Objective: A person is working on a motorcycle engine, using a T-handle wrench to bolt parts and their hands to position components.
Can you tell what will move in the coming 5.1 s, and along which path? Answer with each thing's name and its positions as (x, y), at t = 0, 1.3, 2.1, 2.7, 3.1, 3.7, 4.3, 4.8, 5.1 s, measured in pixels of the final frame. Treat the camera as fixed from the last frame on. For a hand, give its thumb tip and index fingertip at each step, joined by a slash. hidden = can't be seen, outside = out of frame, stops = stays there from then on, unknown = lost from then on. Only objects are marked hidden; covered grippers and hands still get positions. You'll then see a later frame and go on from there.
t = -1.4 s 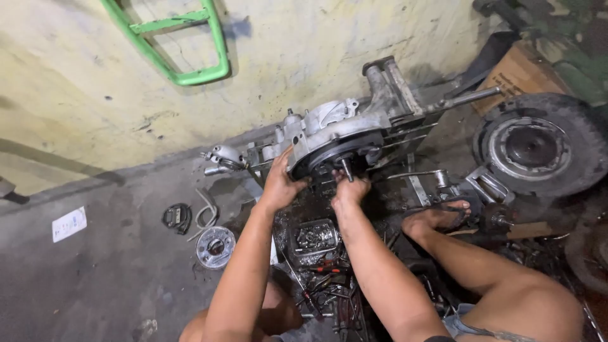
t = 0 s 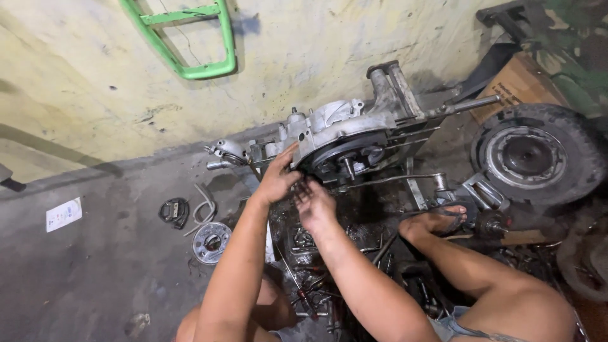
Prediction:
left hand: (299, 176)/(300, 149) (299, 174)/(302, 150) (299, 172)/(302, 149) (300, 173)/(302, 151) (299, 174)/(302, 152) (272, 165)/(276, 152) (283, 172)/(283, 158) (283, 177)/(282, 158) (285, 178)/(281, 159)
right hand: (309, 179)/(307, 178) (302, 164)/(302, 167) (300, 172)/(302, 171) (301, 172)/(300, 169) (300, 177)/(304, 176) (303, 182)/(307, 188) (284, 191)/(286, 177) (291, 194)/(287, 179) (286, 195)/(287, 187)

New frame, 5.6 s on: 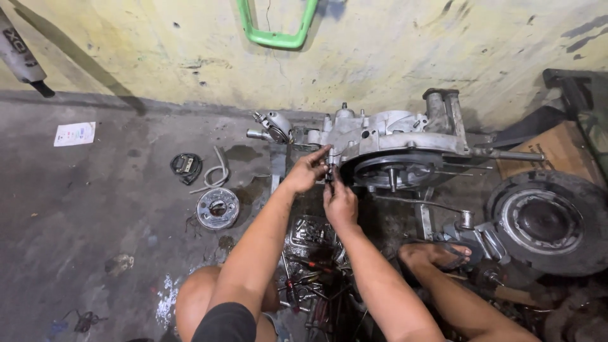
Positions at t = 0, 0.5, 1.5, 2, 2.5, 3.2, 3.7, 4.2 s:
left hand: (328, 169)/(329, 150) (326, 165)/(329, 147) (328, 165)/(330, 146) (330, 166)/(330, 145) (328, 163)/(322, 165) (335, 167)/(330, 170) stops
right hand: (329, 188)/(334, 172) (329, 190)/(334, 170) (328, 187)/(332, 180) (327, 186)/(330, 181) (331, 191)/(336, 183) (333, 196)/(334, 191) (335, 195)/(332, 192) (332, 196)/(333, 196)

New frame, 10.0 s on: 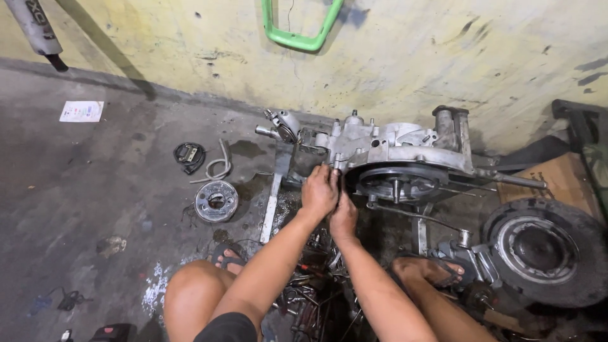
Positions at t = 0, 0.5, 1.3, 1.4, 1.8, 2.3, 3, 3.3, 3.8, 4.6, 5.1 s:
right hand: (334, 202)/(337, 188) (333, 199)/(336, 189) (332, 198)/(335, 186) (334, 201)/(337, 185) (333, 192)/(337, 183) (336, 190)/(336, 180) (334, 195)/(338, 175) stops

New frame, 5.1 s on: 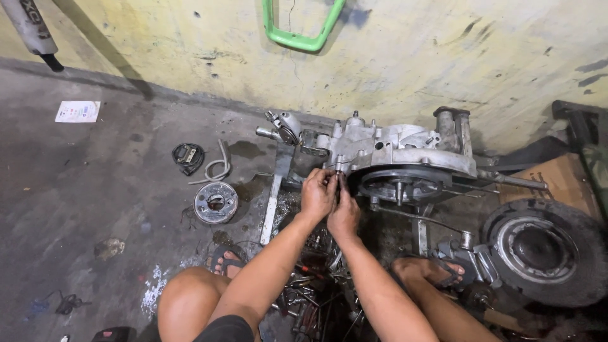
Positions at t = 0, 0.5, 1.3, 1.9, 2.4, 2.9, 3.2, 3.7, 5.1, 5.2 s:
left hand: (335, 176)/(334, 173) (335, 176)/(334, 176) (332, 182)/(334, 177) (333, 184)/(334, 177) (344, 185)/(334, 175) (348, 191)/(334, 176) (352, 193)/(340, 175) (348, 187)/(335, 178) (333, 178)/(330, 184) (341, 176)/(334, 181)
right hand: (335, 196)/(341, 175) (331, 197)/(341, 178) (343, 187)/(334, 189) (342, 193)/(336, 186) (342, 196)/(338, 185) (343, 199)/(339, 185) (342, 202)/(338, 184) (340, 202)/(337, 181) (315, 158)/(320, 161) (324, 161)/(326, 157)

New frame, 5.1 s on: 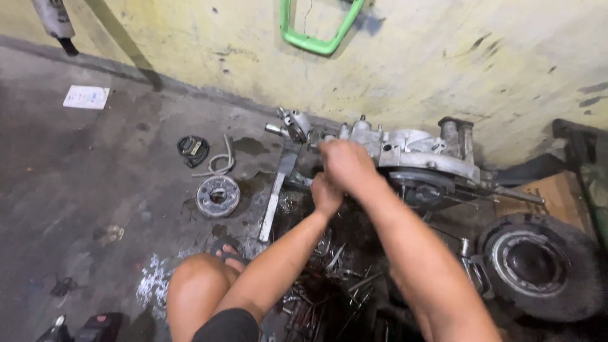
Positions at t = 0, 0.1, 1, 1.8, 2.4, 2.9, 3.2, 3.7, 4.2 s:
right hand: (324, 157)/(328, 160) (331, 161)/(334, 157) (336, 156)/(339, 156) (337, 165)/(338, 160) stops

